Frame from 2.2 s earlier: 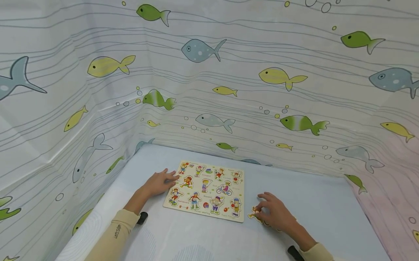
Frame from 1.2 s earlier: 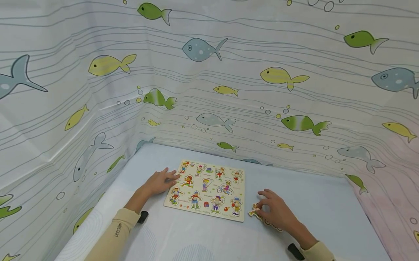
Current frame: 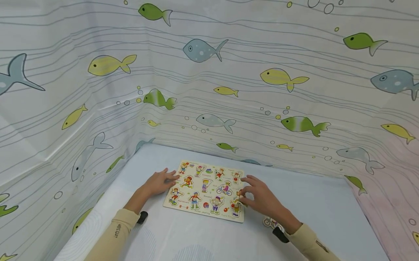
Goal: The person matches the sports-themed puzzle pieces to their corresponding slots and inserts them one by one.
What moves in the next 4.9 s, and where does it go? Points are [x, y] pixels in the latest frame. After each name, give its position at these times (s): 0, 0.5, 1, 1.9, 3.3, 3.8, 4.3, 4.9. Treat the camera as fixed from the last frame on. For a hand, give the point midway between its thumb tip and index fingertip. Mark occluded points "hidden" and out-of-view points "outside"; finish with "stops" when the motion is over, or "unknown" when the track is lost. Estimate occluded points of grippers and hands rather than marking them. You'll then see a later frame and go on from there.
running child puzzle piece: [239, 197] [228, 192] [218, 188] [199, 182] [186, 182] stops
right hand: [237, 200] [226, 196] [217, 191] [197, 185] [182, 184] [182, 184] [183, 184] [192, 183]

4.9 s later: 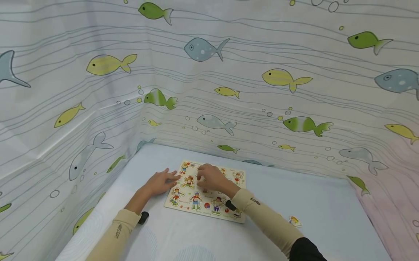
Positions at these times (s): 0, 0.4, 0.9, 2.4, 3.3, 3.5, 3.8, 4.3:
right hand: [193, 183] [197, 186] [204, 188] [235, 196] [256, 206] [259, 209] [264, 215] [271, 223]

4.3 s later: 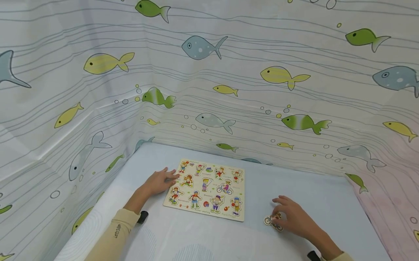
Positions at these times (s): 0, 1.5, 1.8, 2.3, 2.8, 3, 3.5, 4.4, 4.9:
child on bicycle puzzle piece: [273, 221] [272, 220] [271, 218] [261, 212] [254, 204] [251, 201] [243, 192] [230, 186] [226, 186]
right hand: [269, 221] [271, 222] [270, 220] [261, 214] [253, 206] [250, 202] [241, 195] [229, 187] [224, 187]

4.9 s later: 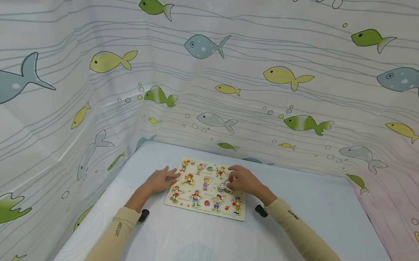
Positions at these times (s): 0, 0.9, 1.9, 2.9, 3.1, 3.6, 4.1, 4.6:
right hand: [225, 186] [223, 189] [233, 187] [256, 193] [263, 197] [272, 201] [279, 209] [286, 216]

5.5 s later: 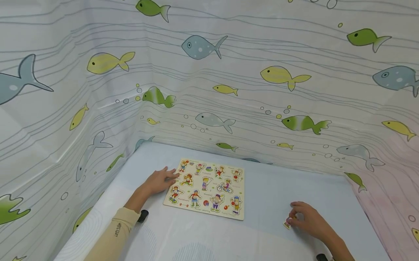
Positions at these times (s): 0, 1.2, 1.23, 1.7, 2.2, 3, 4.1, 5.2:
blond child in purple puzzle piece: [289, 222] [278, 214] [278, 214] [272, 208] [263, 203] [245, 192] [220, 186] [207, 183]
right hand: [287, 222] [276, 214] [276, 213] [270, 209] [259, 204] [241, 193] [216, 189] [203, 184]

